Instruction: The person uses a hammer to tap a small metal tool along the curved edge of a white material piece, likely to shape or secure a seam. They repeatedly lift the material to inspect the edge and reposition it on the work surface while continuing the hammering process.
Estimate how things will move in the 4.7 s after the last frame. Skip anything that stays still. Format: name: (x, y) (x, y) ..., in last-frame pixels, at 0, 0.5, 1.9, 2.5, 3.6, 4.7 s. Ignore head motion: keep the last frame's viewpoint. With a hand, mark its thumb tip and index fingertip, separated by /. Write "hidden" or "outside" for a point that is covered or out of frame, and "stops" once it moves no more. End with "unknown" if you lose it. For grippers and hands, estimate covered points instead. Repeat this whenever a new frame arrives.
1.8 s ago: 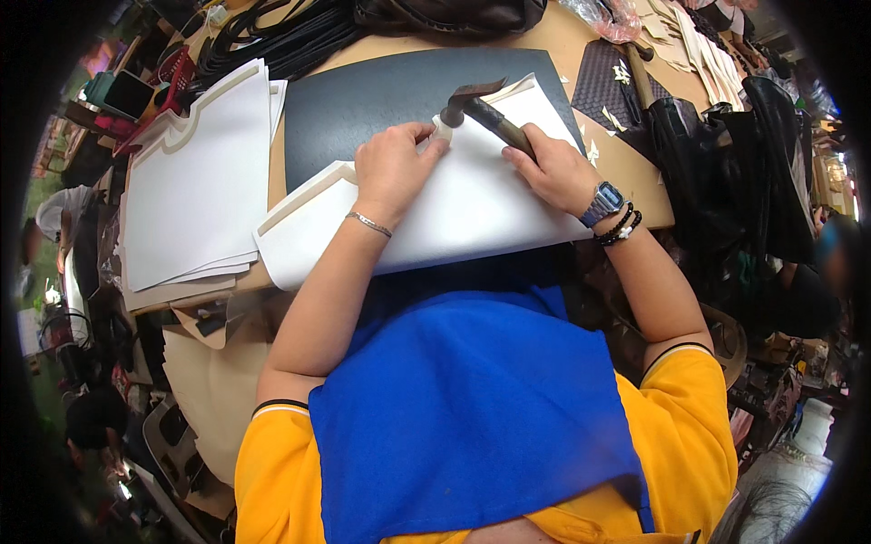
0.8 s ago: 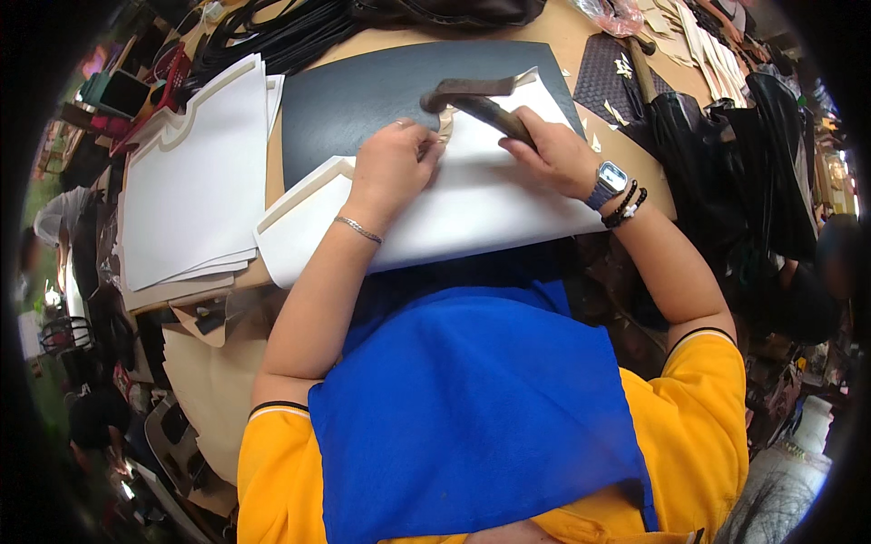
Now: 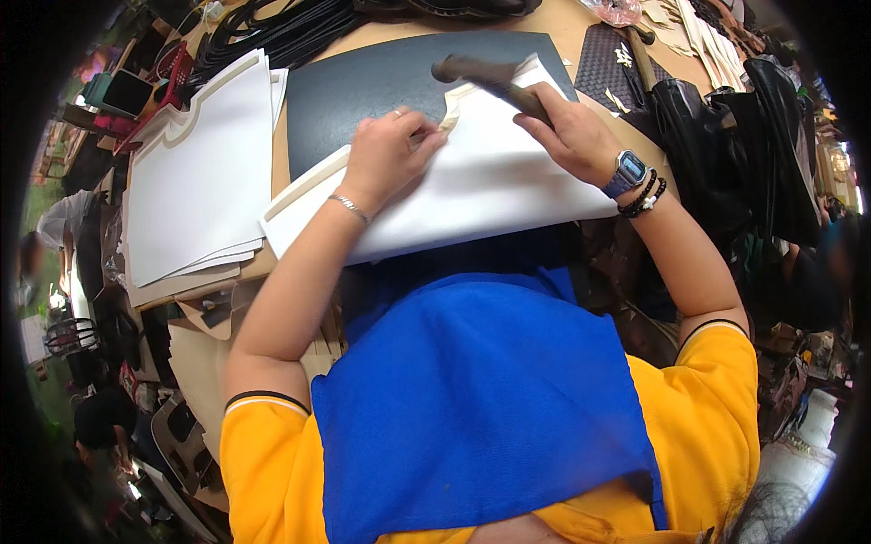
claw hammer: (501, 87) (508, 104) (493, 149) (485, 169) (471, 165) (457, 141)
white leather panel with curved notch: (460, 184) (489, 182) (495, 188) (490, 200) (484, 197) (482, 177)
left hand: (444, 137)/(433, 134) (466, 146)/(454, 131) (417, 181)/(417, 175) (416, 181)/(420, 175) (399, 188)/(407, 179) (397, 177)/(388, 162)
right hand: (520, 122)/(534, 114) (532, 125)/(548, 118) (515, 187)/(531, 172) (507, 195)/(525, 181) (496, 198)/(511, 180) (484, 171)/(501, 161)

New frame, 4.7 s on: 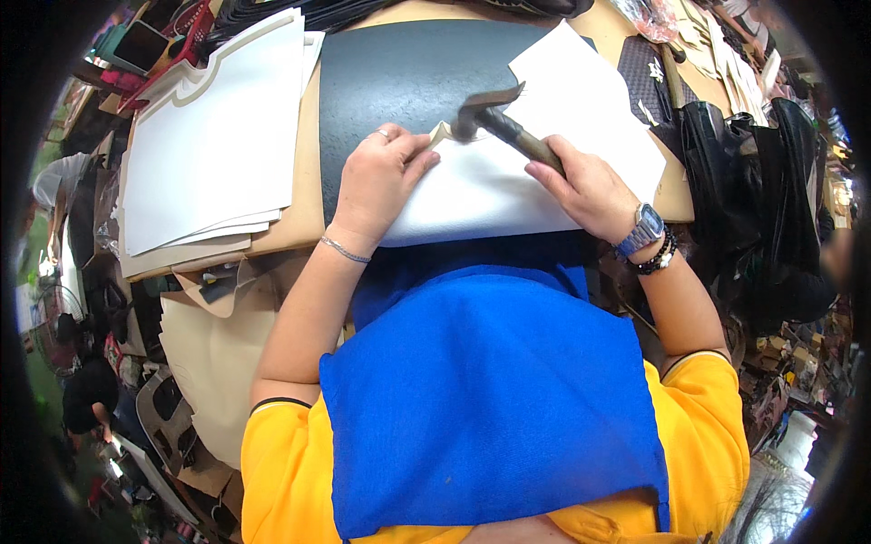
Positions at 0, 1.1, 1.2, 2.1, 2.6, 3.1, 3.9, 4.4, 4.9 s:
claw hammer: (506, 131) (444, 162) (443, 155) (635, 92) (643, 100) (633, 99) stops
white leather panel with curved notch: (524, 170) (531, 157) (536, 155) (413, 148) (132, 385) (244, 341) stops
white leather panel with curved notch: (215, 147) (215, 147) (215, 147) (215, 147) (215, 147) (215, 147) (194, 87) (434, 147) (434, 154)
small black thread snips: hidden hidden hidden hidden hidden hidden hidden (576, 169) (565, 155)
left hand: (434, 159)/(425, 142) (371, 215)/(369, 200) (371, 216)/(367, 203) (485, 226)/(501, 177) (143, 429)/(140, 414) (214, 321)/(185, 336) (225, 86)/(235, 87) (445, 268)/(476, 223) (441, 279)/(482, 227)
right hand: (528, 165)/(543, 157) (473, 185)/(478, 159) (468, 189)/(475, 164) (651, 95)/(654, 86) (670, 91)/(670, 73) (592, 137)/(593, 119) (604, 132)/(590, 122) (570, 147)/(559, 173) (550, 135)/(549, 170)

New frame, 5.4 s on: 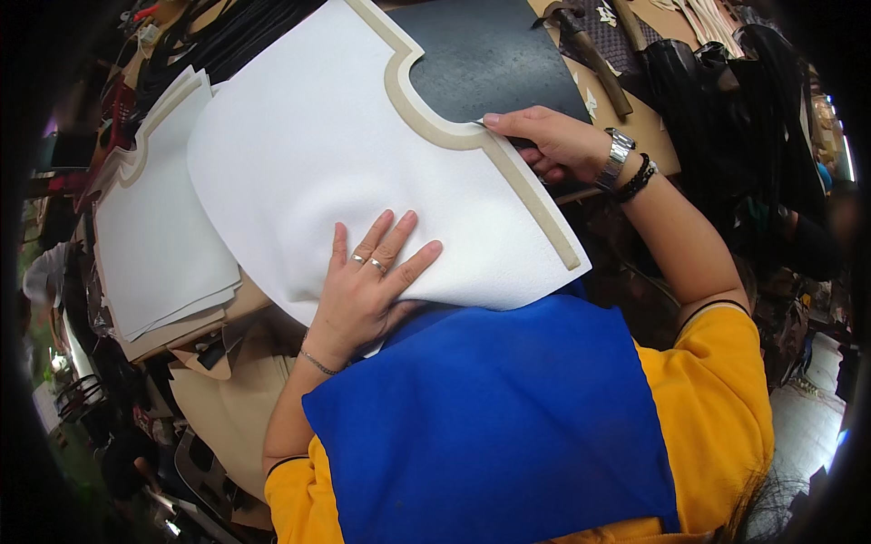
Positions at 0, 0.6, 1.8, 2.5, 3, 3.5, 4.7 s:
white leather panel with curved notch: (361, 184) (461, 165) (467, 150) (472, 144) (486, 163) (390, 124) (361, 158)
small black thread snips: (509, 133) (609, 81) (479, 80) (476, 76) (590, 86) (561, 163) (497, 135)
left hand: (417, 305)/(439, 246) (443, 274)/(418, 200) (433, 75)/(433, 75) (440, 82)/(442, 82) (411, 102)/(416, 102) (480, 134)/(505, 80) (456, 269)/(489, 212)
right hand: (483, 117)/(497, 155) (583, 91)/(604, 75) (471, 79)/(474, 86) (466, 78)/(470, 87) (574, 96)/(588, 85) (544, 166)/(554, 148) (498, 141)/(502, 129)

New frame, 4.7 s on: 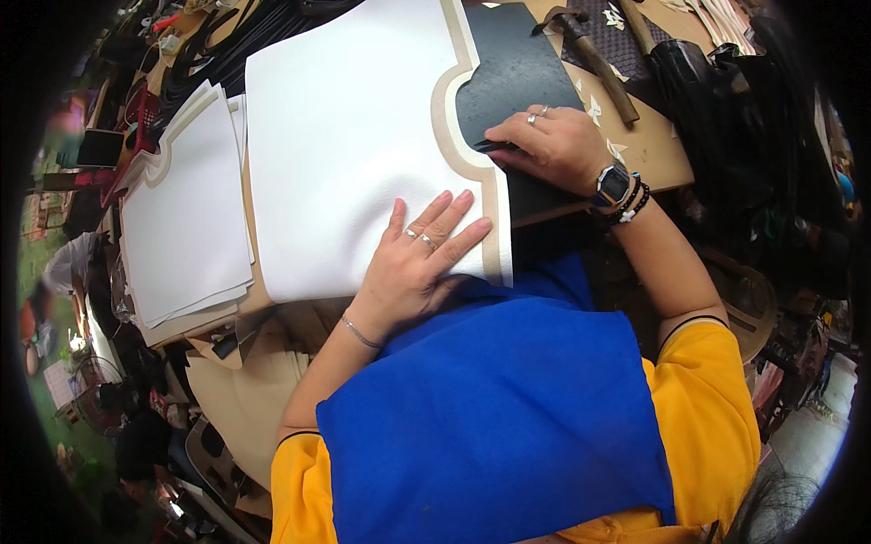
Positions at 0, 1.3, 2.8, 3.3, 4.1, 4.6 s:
claw hammer: (591, 57) (591, 57) (591, 57) (602, 31) (530, 49) (506, 17)
white leather panel with curved notch: (361, 170) (358, 162) (368, 159) (445, 186) (477, 176) (477, 180)
small black thread snips: (495, 146) (480, 81) hidden hidden hidden hidden
left hand: (454, 277)/(486, 222) (458, 283)/(484, 224) (405, 244)/(379, 145) (438, 230)/(407, 140) (450, 45)/(444, 40) (440, 63)/(436, 55)
right hand: (496, 151)/(499, 139) (481, 89)/(488, 74) (588, 38)/(608, 20) (598, 56)/(604, 43) (546, 79)/(562, 81) (513, 45)/(533, 44)

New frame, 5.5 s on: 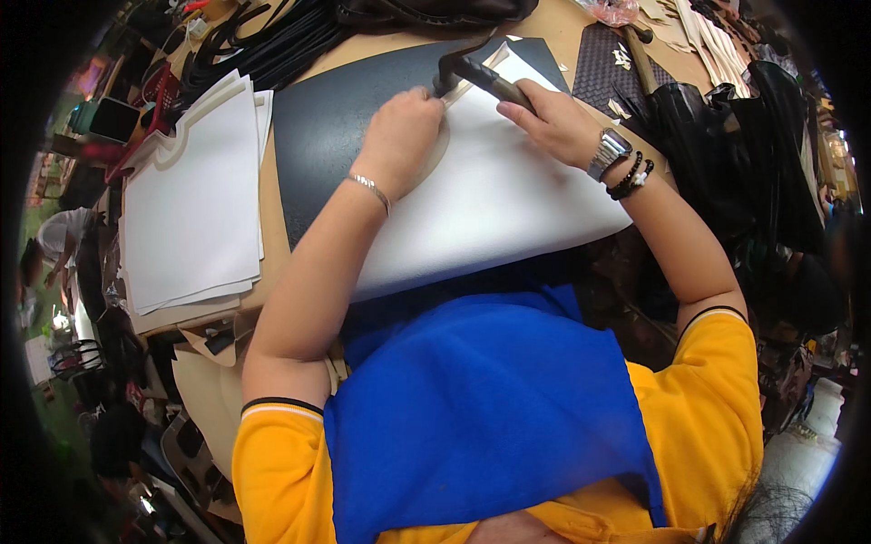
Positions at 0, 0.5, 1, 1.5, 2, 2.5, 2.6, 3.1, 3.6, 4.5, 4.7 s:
claw hammer: (487, 82) (490, 94) (539, 124) (535, 126) (531, 127) (536, 127) (536, 127) (520, 121) (526, 115) (532, 110) (535, 105)
white leather panel with curved notch: (476, 204) (473, 204) (490, 210) (473, 220) (470, 216) (476, 214) (475, 216) (477, 218) (471, 215) (476, 210) (506, 195)
left hand: (438, 122)/(433, 112) (429, 186)/(403, 172) (423, 183)/(406, 176) (449, 158)/(408, 155) (473, 148)/(463, 139) (479, 149)/(463, 143) (479, 148)/(467, 139) (483, 145)/(479, 140) (471, 157)/(465, 148) (466, 154)/(458, 145) (476, 145)/(465, 134)
right hand: (502, 105)/(518, 105) (510, 123)/(521, 120) (549, 157)/(562, 159) (545, 161)/(560, 163) (545, 158)/(561, 159) (548, 161)/(565, 163) (549, 160)/(565, 162) (538, 147)/(553, 135) (546, 148)/(559, 139) (548, 143)/(559, 130) (547, 137)/(559, 129)

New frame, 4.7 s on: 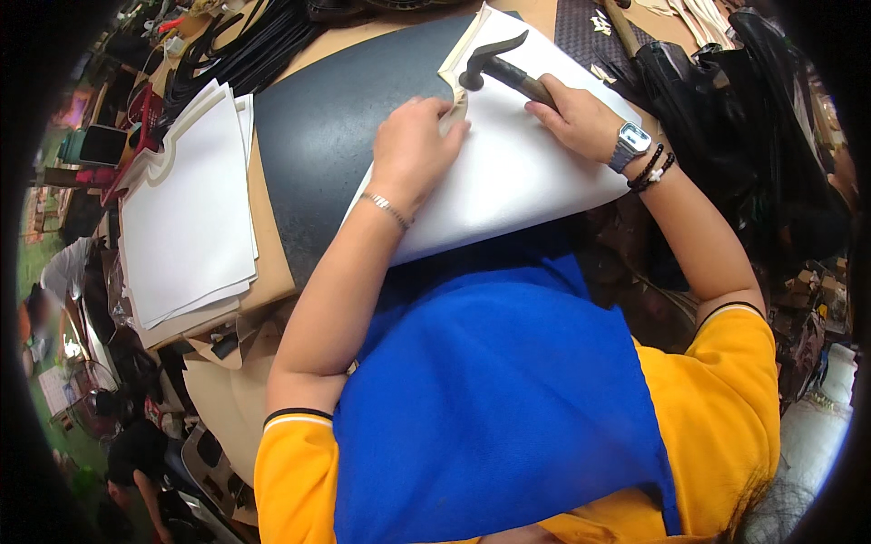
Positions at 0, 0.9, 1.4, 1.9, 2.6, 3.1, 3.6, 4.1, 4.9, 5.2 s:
claw hammer: (510, 76) (493, 118) (491, 134) (484, 139) (480, 156) (480, 166) (474, 162) (454, 178) (452, 139) (420, 124)
white leather panel with curved notch: (493, 170) (497, 168) (490, 178) (488, 183) (482, 190) (482, 188) (478, 193) (487, 185) (473, 176) (471, 180)
left hand: (455, 123)/(443, 114) (437, 174)/(434, 164) (430, 182)/(428, 166) (416, 190)/(417, 178) (410, 188)/(409, 185) (401, 190)/(406, 183) (397, 194)/(405, 187) (401, 224)/(386, 202) (389, 180)/(373, 169) (384, 189)/(377, 174)
right hand: (527, 106)/(539, 98) (516, 143)/(527, 126) (512, 165)/(528, 149) (502, 182)/(521, 167) (502, 192)/(516, 172) (502, 202)/(519, 188) (497, 202)/(509, 184) (482, 206)/(495, 180) (481, 169)/(492, 149) (451, 150)/(462, 136)

